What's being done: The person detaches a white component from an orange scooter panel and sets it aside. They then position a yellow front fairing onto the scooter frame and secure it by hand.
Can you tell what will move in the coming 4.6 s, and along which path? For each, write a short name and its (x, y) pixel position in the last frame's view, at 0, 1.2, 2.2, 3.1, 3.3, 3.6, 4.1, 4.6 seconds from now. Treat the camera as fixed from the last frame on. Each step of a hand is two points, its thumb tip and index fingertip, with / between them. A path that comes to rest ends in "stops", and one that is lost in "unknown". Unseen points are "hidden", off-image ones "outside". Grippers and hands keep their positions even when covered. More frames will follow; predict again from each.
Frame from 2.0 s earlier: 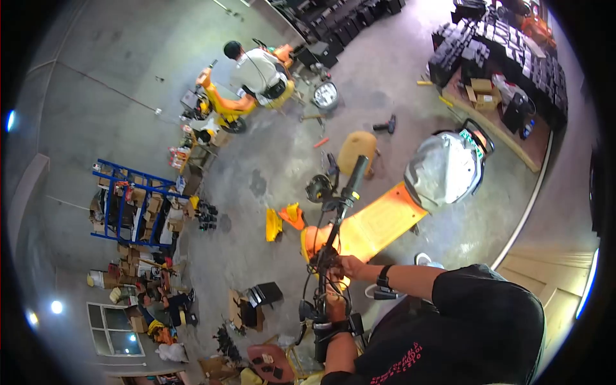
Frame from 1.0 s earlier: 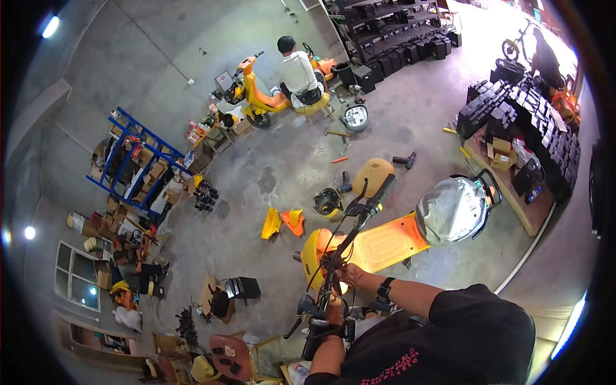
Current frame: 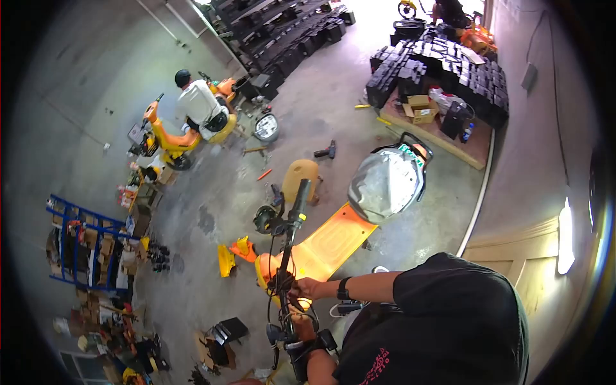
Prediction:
left hand: (296, 312)/(293, 306) (297, 310)/(294, 303) (277, 303)/(277, 299) (297, 312)/(295, 309) (298, 312)/(297, 311) (297, 307)/(302, 300) (296, 310)/(292, 306) (291, 299)/(294, 300)
right hand: (291, 290)/(289, 291) (291, 287)/(289, 292) (293, 285)/(290, 288) (291, 286)/(290, 289) (291, 287)/(289, 290) (301, 299)/(302, 300) (300, 289)/(301, 288) (295, 289)/(298, 287)

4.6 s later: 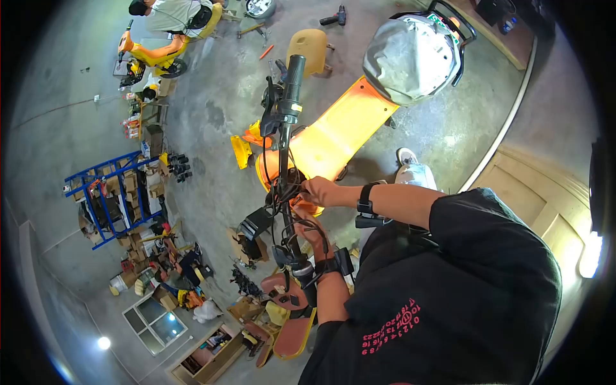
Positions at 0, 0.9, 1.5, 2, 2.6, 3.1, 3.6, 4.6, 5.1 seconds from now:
left hand: (298, 209)/(303, 208) (302, 205)/(300, 204) (304, 200)/(296, 195) (303, 199)/(297, 194) (303, 199)/(297, 195) (307, 205)/(302, 200) (355, 238)/(353, 237) (316, 252)/(317, 252) (288, 250)/(295, 250)
right hand: (301, 197)/(306, 193) (302, 197)/(301, 191) (302, 197)/(300, 190) (301, 195)/(308, 190) (303, 198)/(307, 194) (302, 193)/(304, 189) (305, 201)/(301, 202) (280, 198)/(276, 201) (275, 216)/(271, 212)

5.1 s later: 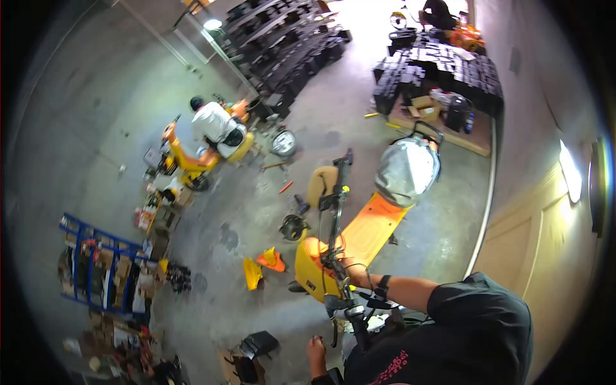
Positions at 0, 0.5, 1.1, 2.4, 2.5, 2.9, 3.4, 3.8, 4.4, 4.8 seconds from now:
small dark screwdriver bit: hidden hidden hidden (253, 367) (264, 375) outside (392, 358) (421, 323) (426, 275) (425, 268)
left hand: (316, 337)/(322, 338) (306, 334)/(311, 336) (245, 337)/(249, 338) (249, 359)/(247, 361) (261, 366)/(258, 368) (317, 337)/(315, 345) (336, 330)/(333, 336) (337, 336)/(337, 339) (337, 349)/(344, 353) (303, 365)/(310, 368)
right hand: (331, 261)/(327, 260) (441, 257)/(440, 259) (244, 359)/(243, 354) (244, 363)/(250, 360) (257, 372)/(261, 369) outside (398, 358)/(398, 357) (426, 321)/(425, 320) (427, 268)/(426, 270) (424, 263)/(426, 265)

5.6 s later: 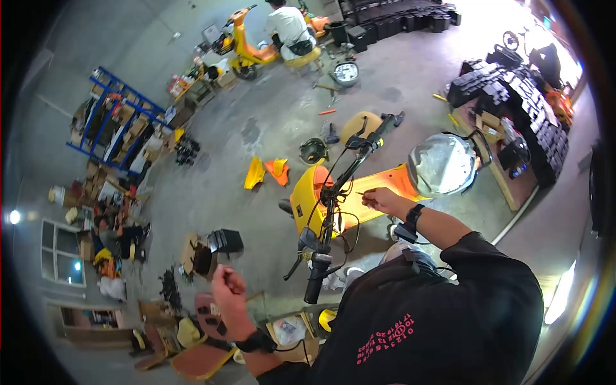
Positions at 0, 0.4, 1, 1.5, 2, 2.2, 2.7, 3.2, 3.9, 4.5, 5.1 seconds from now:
left hand: (221, 266)/(230, 274) (343, 222)/(351, 230) (304, 209)/(301, 219) (309, 188)/(305, 192) (316, 184)/(314, 189) (314, 184)/(313, 188) (314, 184)/(311, 189) (313, 183)/(310, 189) (318, 184)/(316, 184) (320, 185)/(319, 186) (321, 183)/(320, 181)
right hand: (365, 194)/(363, 195) (337, 179)/(335, 183) (333, 178)/(330, 183) (327, 184)/(327, 184) (330, 185)/(333, 184) (329, 183)/(328, 183) (329, 184)/(329, 183) (328, 183)/(329, 185) (336, 179)/(337, 179) (333, 189)/(334, 192) (332, 188)/(333, 190)

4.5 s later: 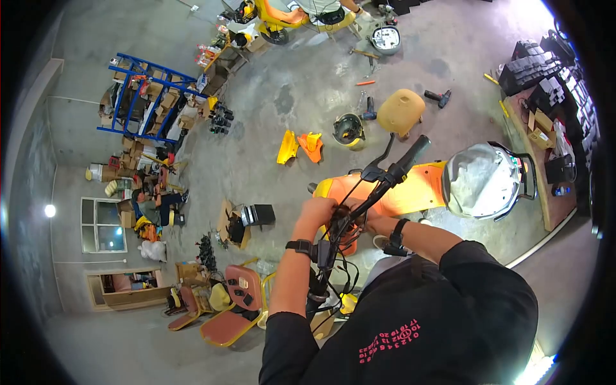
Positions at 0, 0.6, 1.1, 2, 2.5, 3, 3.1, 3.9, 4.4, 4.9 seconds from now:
left hand: (332, 210)/(332, 208) (333, 208)/(333, 203) (327, 208)/(326, 202) (333, 210)/(333, 206) (333, 211)/(333, 206) (333, 210)/(332, 207) (333, 210)/(333, 206) (334, 209)/(331, 206) (332, 207)/(328, 200) (323, 201)/(318, 202)
right hand: (348, 211)/(348, 215) (345, 214)/(346, 216) (341, 211)/(342, 213) (345, 205)/(343, 203) (341, 210)/(336, 210) (343, 208)/(338, 208) (344, 210)/(338, 209) (337, 209)/(337, 211) (343, 205)/(342, 209) (339, 209)/(336, 208)

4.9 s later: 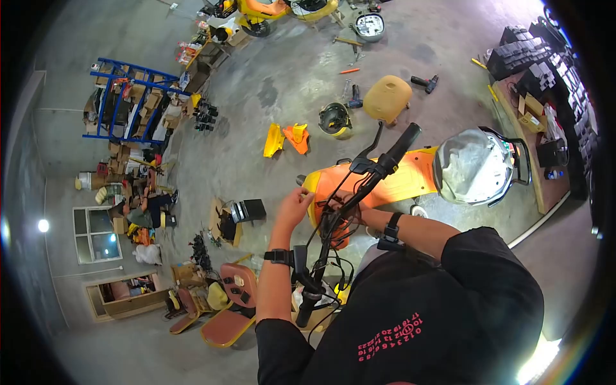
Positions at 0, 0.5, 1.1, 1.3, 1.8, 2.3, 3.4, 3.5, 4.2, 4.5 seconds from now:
left hand: (312, 196)/(306, 197) (286, 219)/(284, 226) (277, 300)/(287, 300) (277, 300)/(288, 301) (278, 300)/(287, 300) (360, 248)/(352, 251) (317, 204)/(308, 213) stops
right hand: (329, 203)/(326, 202) (331, 204)/(322, 198) (327, 208)/(314, 206) (325, 209)/(310, 206) (345, 205)/(343, 203) (365, 236)/(370, 244) (335, 201)/(336, 202) (333, 202)/(334, 203) stops

